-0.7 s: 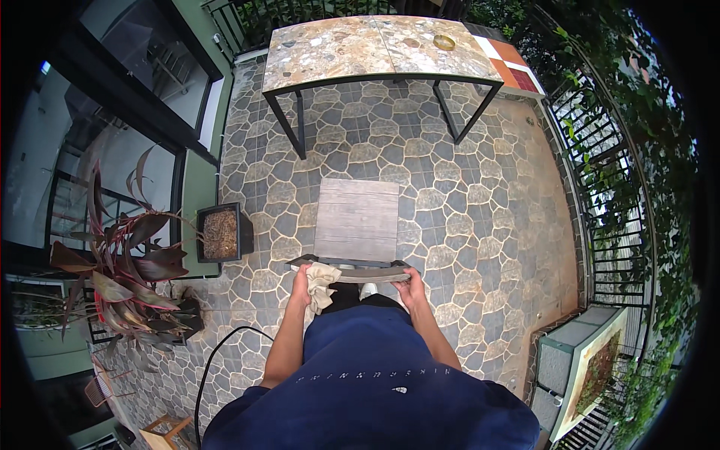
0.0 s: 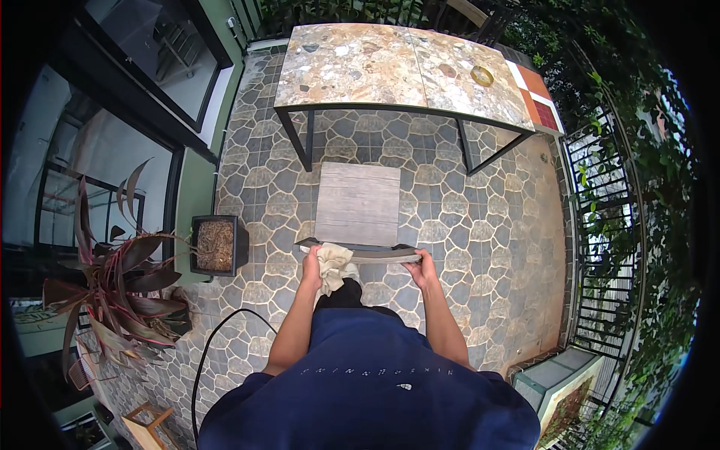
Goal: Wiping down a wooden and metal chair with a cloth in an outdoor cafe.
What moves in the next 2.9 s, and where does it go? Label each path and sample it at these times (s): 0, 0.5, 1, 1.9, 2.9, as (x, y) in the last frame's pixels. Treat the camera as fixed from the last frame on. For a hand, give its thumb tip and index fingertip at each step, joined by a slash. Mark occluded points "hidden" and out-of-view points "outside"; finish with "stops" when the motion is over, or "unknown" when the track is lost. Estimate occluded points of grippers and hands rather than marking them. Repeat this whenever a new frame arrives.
wooden and metal chair: (358, 217) (360, 184) (365, 179) (360, 172) (360, 172)
beige cloth: (334, 265) (336, 221) (345, 216) (467, 217) (514, 169)
left hand: (318, 245)/(328, 248) (321, 201)/(333, 204) (329, 197)/(342, 200) (481, 200)/(472, 205) (500, 130)/(499, 134)
right hand: (417, 249)/(408, 247) (419, 204)/(410, 205) (423, 193)/(416, 196) (486, 209)/(468, 206) (518, 163)/(511, 171)

